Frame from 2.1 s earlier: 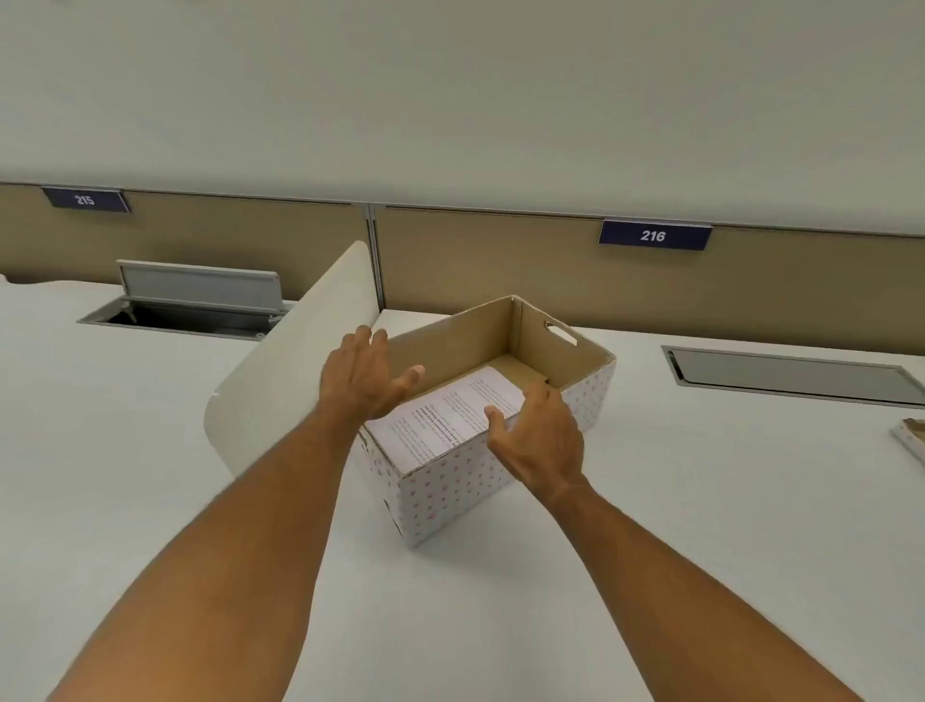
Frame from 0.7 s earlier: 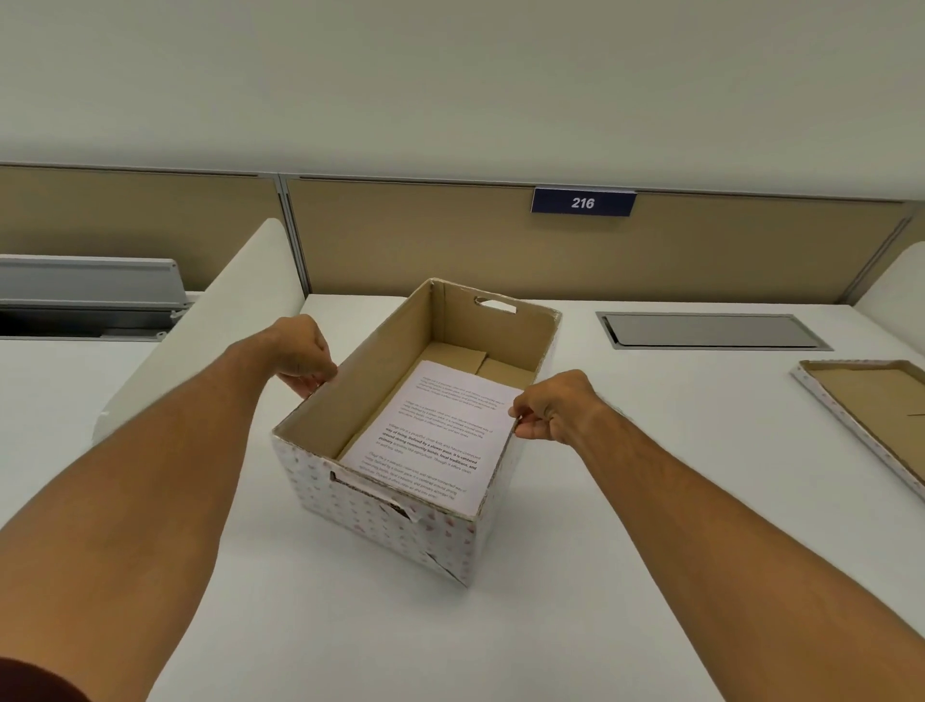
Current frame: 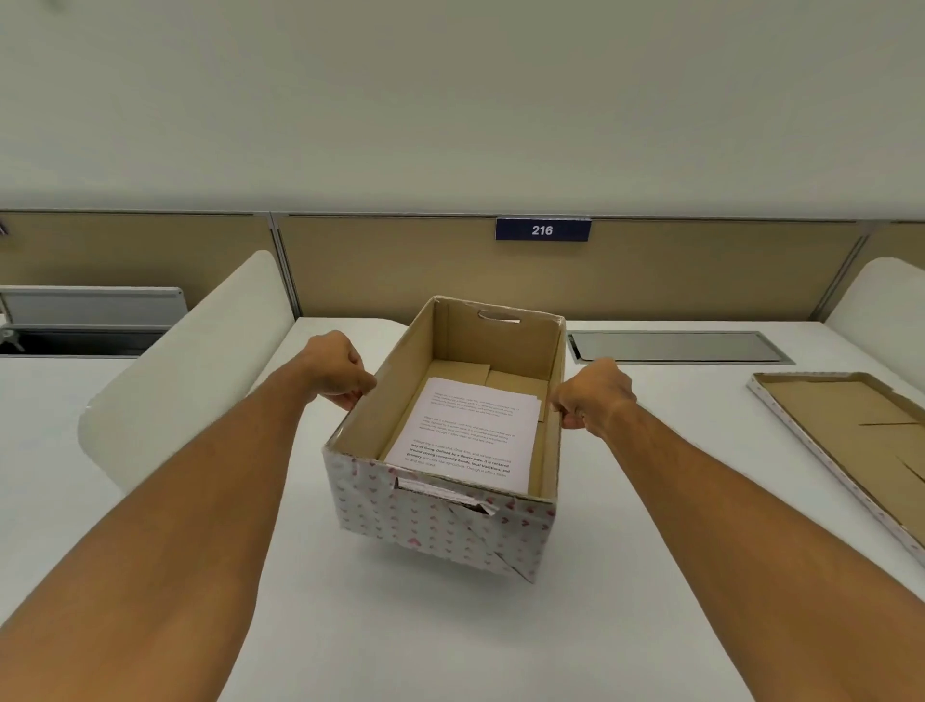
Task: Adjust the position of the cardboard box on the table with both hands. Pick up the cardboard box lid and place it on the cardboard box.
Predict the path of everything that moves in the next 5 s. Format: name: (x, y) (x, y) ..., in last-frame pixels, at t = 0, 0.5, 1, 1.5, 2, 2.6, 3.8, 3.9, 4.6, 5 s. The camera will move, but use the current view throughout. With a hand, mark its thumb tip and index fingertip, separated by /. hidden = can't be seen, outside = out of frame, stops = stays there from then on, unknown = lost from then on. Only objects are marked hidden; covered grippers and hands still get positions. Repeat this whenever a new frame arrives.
heart-patterned cardboard box: (457, 439) (619, 459) (638, 463) stops
heart-patterned cardboard box lid: (860, 441) (860, 441) (860, 441) (860, 441) (860, 441) (860, 441) (919, 413) outside (914, 344) (866, 326)
left hand: (372, 388)/(363, 391) (509, 427)/(505, 435) (538, 442)/(533, 448) (561, 412)/(529, 417) (744, 419)/(685, 344) (873, 450)/(815, 378) (823, 448)/(770, 405) (824, 433)/(767, 403) (784, 387)/(789, 395) (725, 336)/(742, 340)
right hand: (563, 400)/(569, 395) (679, 388)/(697, 392) (701, 410)/(709, 411) (705, 395)/(724, 412) (762, 425)/(804, 375) (860, 444)/(901, 400) (889, 372)/(900, 375) (919, 340)/(919, 345) outside outside

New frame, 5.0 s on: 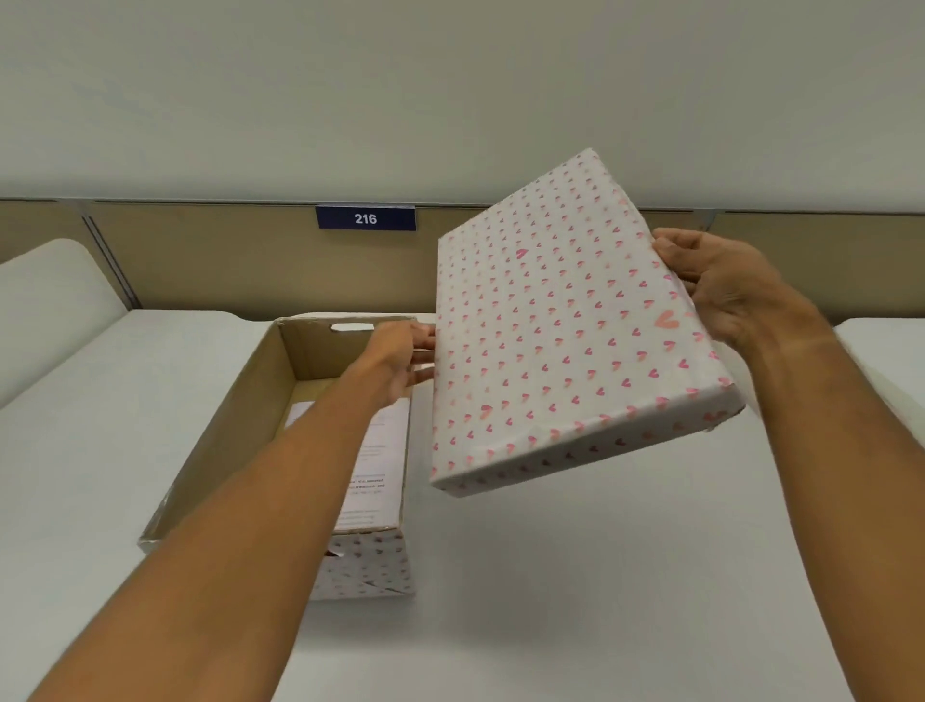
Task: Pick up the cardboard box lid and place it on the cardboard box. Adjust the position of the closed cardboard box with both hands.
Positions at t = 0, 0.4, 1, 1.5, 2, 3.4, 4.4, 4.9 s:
heart-patterned cardboard box lid: (556, 321) (400, 335) (208, 383) (171, 409) (161, 421) (221, 416) (199, 395) (203, 400)
left hand: (417, 332)/(438, 336) (301, 315)/(311, 320) (173, 344)/(172, 346) (199, 371)/(196, 375) (222, 383)/(215, 389) (225, 389)/(213, 394) (226, 371)/(217, 377) (229, 379)/(219, 383)
right hand: (653, 242)/(639, 245) (535, 281)/(519, 284) (399, 342)/(408, 343) (393, 358)/(405, 361) (403, 381)/(416, 384) (391, 399)/(409, 400) (390, 368)/(408, 372) (391, 374)/(406, 378)

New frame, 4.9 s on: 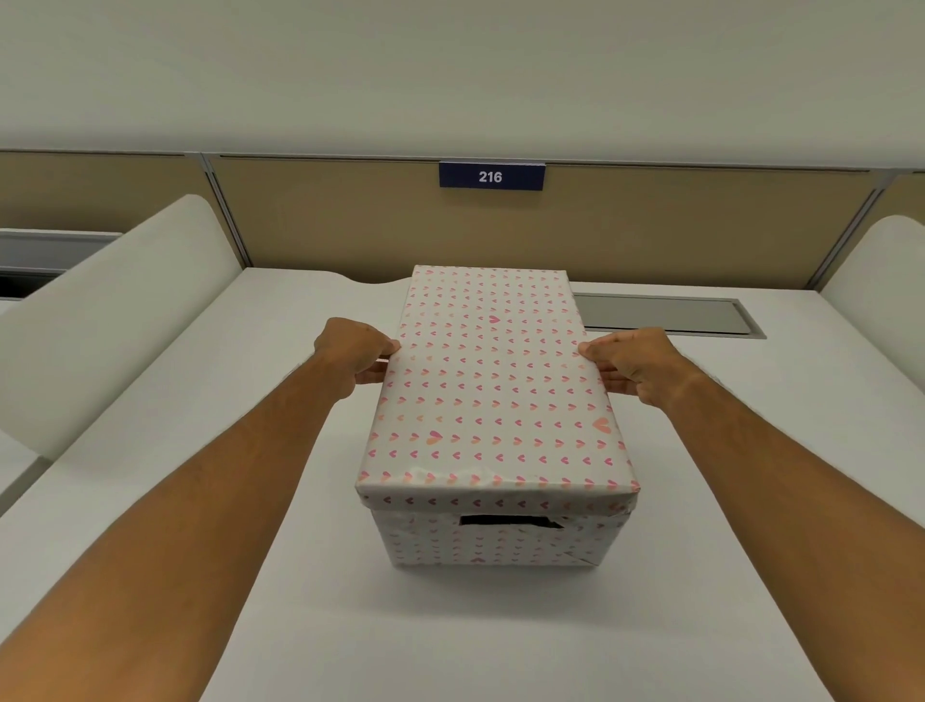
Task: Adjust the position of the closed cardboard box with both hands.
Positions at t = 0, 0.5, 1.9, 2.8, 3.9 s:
heart-patterned cardboard box: (496, 521) (496, 521) (493, 534) (495, 533) (236, 415)
heart-patterned cardboard box lid: (493, 375) (492, 384) (491, 388) (487, 386) (275, 312)
left hand: (404, 345)/(393, 349) (404, 358)/(392, 359) (400, 371)/(390, 377) (391, 376)/(384, 380) (184, 302)/(182, 306)
right hand: (573, 347)/(584, 352) (570, 357)/(580, 362) (575, 373)/(584, 377) (565, 372)/(576, 379) (339, 295)/(352, 300)

